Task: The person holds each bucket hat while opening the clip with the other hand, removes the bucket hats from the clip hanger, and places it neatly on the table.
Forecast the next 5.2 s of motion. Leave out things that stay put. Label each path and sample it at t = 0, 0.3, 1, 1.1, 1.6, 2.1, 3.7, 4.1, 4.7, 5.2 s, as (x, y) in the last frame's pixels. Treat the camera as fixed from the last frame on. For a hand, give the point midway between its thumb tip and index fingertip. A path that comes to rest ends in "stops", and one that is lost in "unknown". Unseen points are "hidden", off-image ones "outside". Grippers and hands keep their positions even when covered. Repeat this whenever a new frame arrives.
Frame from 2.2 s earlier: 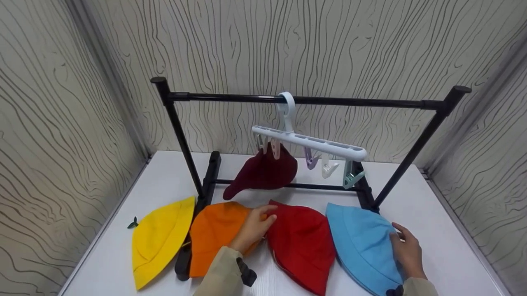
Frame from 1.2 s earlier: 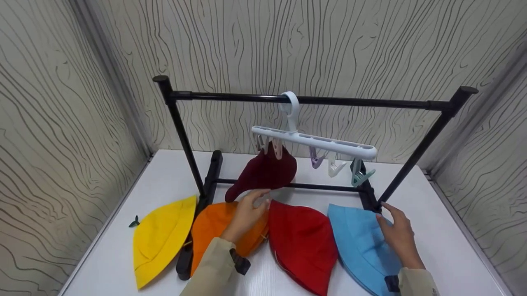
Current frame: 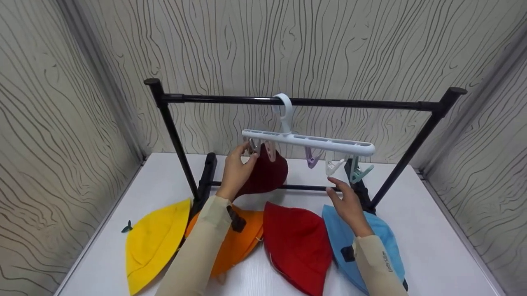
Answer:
maroon bucket hat: (265, 173) (265, 173) (265, 173) (265, 173) (278, 179) (284, 188) (285, 192) hidden hidden (283, 192)
white clip hanger: (304, 141) (304, 141) (302, 143) (301, 143) (296, 144) (290, 142) (286, 139) (296, 141) stops
left hand: (261, 155) (264, 154) (268, 153) (270, 153) (278, 154) (284, 157) (287, 164) (285, 159) stops
right hand: (334, 190) (324, 189) (310, 187) (309, 185) (312, 174) (301, 171) (297, 168) unknown

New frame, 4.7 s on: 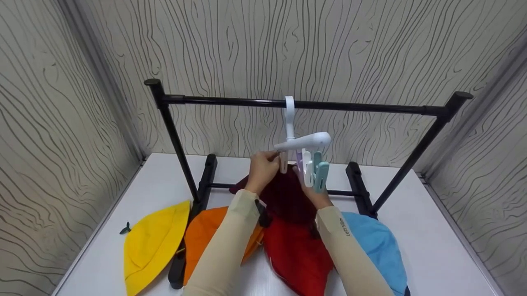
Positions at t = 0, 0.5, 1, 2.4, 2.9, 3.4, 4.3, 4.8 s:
maroon bucket hat: hidden (285, 196) (284, 197) (283, 198) (283, 197) (285, 197) (290, 191) (296, 190)
left hand: (287, 161) (286, 162) (286, 163) (287, 162) (286, 163) (285, 159) (276, 152) (274, 152)

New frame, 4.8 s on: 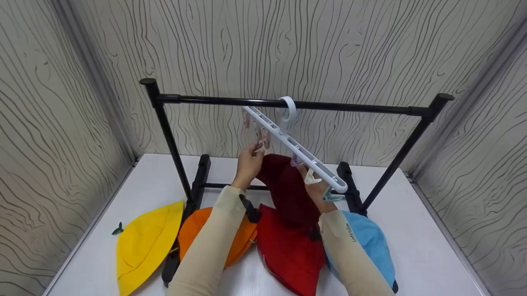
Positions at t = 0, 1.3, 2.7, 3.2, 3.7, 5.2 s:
maroon bucket hat: (289, 188) (311, 187) (342, 196) (355, 202) (367, 205) (406, 221)
left hand: (268, 151) (273, 178) (275, 193) (275, 200) (274, 204) (273, 214)
right hand: (301, 176) (327, 171) (368, 182) (382, 189) (402, 196) (455, 221)

